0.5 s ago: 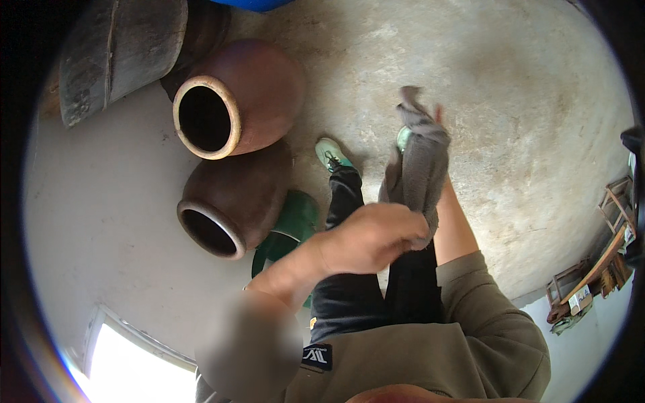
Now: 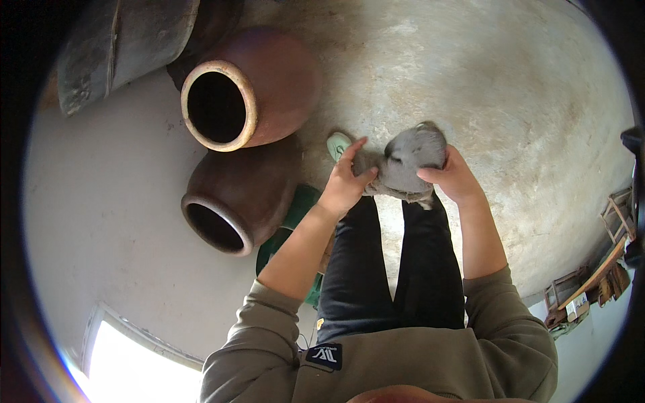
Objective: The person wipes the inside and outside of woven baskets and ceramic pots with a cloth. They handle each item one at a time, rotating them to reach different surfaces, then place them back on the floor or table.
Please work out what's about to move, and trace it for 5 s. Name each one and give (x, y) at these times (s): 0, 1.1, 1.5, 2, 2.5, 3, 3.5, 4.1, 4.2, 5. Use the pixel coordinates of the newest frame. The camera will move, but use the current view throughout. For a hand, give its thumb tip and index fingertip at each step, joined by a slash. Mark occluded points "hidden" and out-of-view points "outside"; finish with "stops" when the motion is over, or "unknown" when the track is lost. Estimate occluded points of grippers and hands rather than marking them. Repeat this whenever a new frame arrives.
gray cloth: (408, 163) (268, 132) (291, 127) (323, 74) (304, 115) (310, 45) (321, 97) (280, 41) (280, 43) (267, 42)
left hand: (386, 178)/(364, 144) (227, 134)/(226, 124) (222, 150)/(221, 132) (230, 158)/(211, 139) (234, 136)/(234, 125) (232, 152)/(226, 130) (241, 136)/(235, 125) (244, 149)/(239, 131) (246, 149)/(238, 135) (258, 150)/(246, 141)
right hand: (410, 175)/(409, 145) (229, 165)/(249, 136) (253, 150)/(271, 126) (325, 61)/(314, 65) (277, 120)/(289, 109) (306, 45)/(299, 43) (307, 95)/(311, 92) (275, 41)/(272, 46) (276, 40)/(276, 48) (252, 45)/(250, 51)

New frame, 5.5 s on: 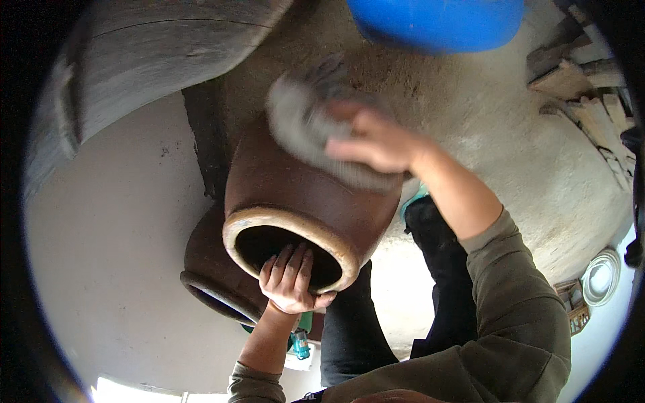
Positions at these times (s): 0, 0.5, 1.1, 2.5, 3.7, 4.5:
gray cloth: (312, 126) (280, 100) (401, 108) (267, 156) (328, 124) (212, 107)
reddish-brown ceramic pot with tan rim: (307, 201) (307, 192) (292, 212) (286, 229) (293, 193) (209, 171)
left hand: (335, 292)/(307, 253) (342, 292)/(314, 254) (349, 285)/(321, 250) (325, 251)/(282, 235) (292, 229)/(265, 218) (205, 200)/(195, 192)
right hand: (322, 145)/(320, 130) (260, 115)/(271, 110) (414, 131)/(401, 123) (262, 172)/(268, 149) (345, 167)/(355, 139) (227, 138)/(235, 109)

